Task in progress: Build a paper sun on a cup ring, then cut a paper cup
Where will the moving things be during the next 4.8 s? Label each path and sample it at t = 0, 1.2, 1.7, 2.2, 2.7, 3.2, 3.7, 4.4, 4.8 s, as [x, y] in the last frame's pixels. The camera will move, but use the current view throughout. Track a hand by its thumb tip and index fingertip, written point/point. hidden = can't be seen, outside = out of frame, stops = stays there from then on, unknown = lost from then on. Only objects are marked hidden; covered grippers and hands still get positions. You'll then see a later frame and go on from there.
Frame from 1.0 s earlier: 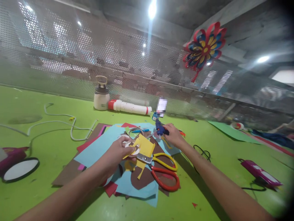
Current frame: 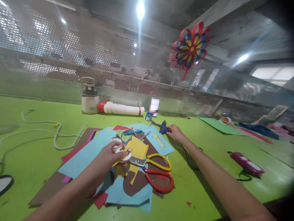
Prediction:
white cup ring with yellow paper strips: [123, 153] [123, 153] [130, 160] [131, 160] [132, 161] [132, 165] [132, 165] [137, 168] [136, 168]
left hand: [132, 151]/[127, 148] [132, 153]/[127, 147] [138, 156]/[131, 150] [138, 157]/[132, 151] [136, 167]/[135, 152] [137, 171]/[137, 158] [135, 172]/[137, 159] [138, 172]/[140, 161] [137, 173]/[139, 162]

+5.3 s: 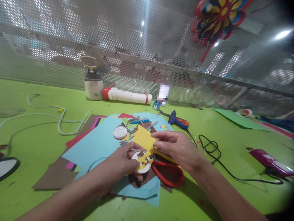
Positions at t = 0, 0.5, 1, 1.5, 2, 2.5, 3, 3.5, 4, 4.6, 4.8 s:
right hand: [154, 145]/[152, 137] [158, 146]/[157, 139] [157, 147]/[154, 136] [159, 145]/[156, 133] [153, 145]/[152, 138] [146, 150]/[144, 151] [147, 150]/[146, 150] [146, 151]/[143, 145] [147, 150]/[144, 146] [146, 150]/[143, 149] [146, 151]/[143, 150]

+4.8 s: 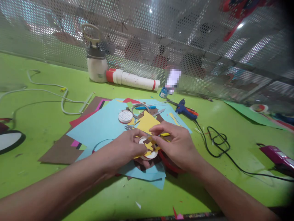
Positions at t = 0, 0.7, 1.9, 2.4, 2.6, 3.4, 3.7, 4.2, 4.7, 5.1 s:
right hand: [153, 136]/[150, 134] [153, 137]/[149, 135] [156, 141]/[146, 128] [158, 137]/[149, 125] [157, 138]/[149, 127] [153, 138]/[153, 141] [154, 139]/[153, 143] [154, 138]/[154, 142] [154, 139]/[154, 142] [152, 139]/[152, 140]

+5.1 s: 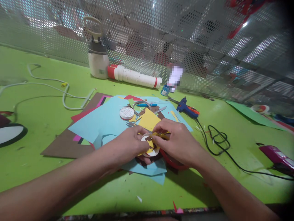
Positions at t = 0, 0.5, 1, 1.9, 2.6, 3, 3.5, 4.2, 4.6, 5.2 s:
right hand: [154, 136]/[154, 136] [154, 135]/[153, 137] [154, 137]/[151, 135] [156, 136]/[153, 138] [162, 130]/[158, 128] [154, 137]/[149, 128] [154, 138]/[147, 130] [156, 133]/[151, 128] [152, 138]/[150, 131] [156, 130]/[155, 132]

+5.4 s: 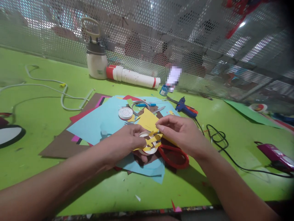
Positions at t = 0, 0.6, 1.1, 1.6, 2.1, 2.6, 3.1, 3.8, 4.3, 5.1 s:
blue hot glue gun: [182, 106] [182, 106] [182, 106] [182, 106] [182, 106] [182, 106] [182, 106] [183, 104] [181, 104] [196, 98]
white cup ring with yellow paper strips: [149, 144] [149, 144] [148, 144] [148, 143] [148, 143] [144, 139] [144, 141] [143, 139] [141, 135] [137, 132]
left hand: [152, 147]/[154, 142] [151, 145]/[153, 140] [152, 146]/[153, 143] [151, 146]/[153, 144] [152, 145]/[154, 142] [150, 140]/[151, 134] [149, 141]/[149, 135] [152, 134]/[147, 134] [150, 129]/[147, 133] [142, 129]/[141, 127]
right hand: [158, 126]/[156, 128] [154, 132]/[154, 135] [153, 134]/[153, 136] [154, 134]/[154, 138] [158, 129]/[158, 133] [152, 139]/[150, 144] [150, 142]/[149, 149] [184, 104]/[185, 107] [180, 111]/[181, 107] [190, 103]/[188, 101]

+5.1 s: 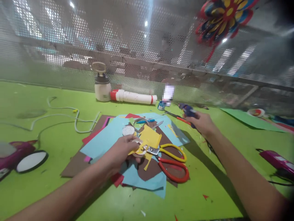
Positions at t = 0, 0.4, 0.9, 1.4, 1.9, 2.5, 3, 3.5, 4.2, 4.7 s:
blue hot glue gun: [189, 112] [171, 145] [169, 154] [166, 154] [165, 153] [165, 153] [167, 152] [165, 154] [171, 148] [176, 127]
left hand: [143, 146]/[142, 144] [139, 146]/[140, 144] [143, 152]/[144, 150] [141, 152]/[144, 149] [142, 151]/[144, 150] [142, 152]/[144, 150] [143, 152]/[145, 151] [141, 152]/[145, 151] [142, 153]/[146, 151] [145, 149]/[145, 148]
right hand: [184, 117]/[183, 115] [176, 156]/[167, 151] [173, 162]/[163, 153] [171, 160]/[161, 153] [172, 160]/[162, 155] [171, 161]/[161, 155] [171, 161]/[164, 159] [171, 161]/[161, 156] [176, 158]/[168, 156] [180, 133]/[176, 126]

